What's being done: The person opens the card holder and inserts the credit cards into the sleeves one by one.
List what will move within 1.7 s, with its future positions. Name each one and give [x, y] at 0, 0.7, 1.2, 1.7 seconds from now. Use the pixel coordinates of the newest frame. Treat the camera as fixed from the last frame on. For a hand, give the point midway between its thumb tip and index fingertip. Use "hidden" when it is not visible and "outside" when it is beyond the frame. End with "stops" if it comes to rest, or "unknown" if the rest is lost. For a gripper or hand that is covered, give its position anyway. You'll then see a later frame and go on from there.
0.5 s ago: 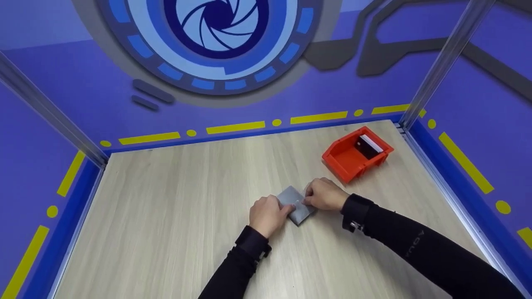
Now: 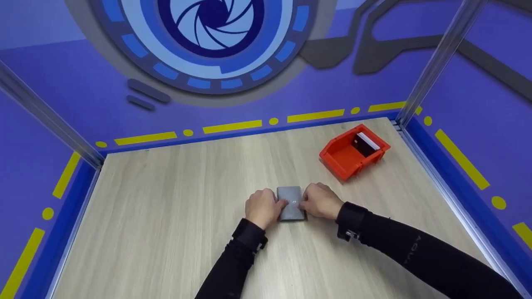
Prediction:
right hand: [305, 211] [317, 205] [302, 204] [296, 204]

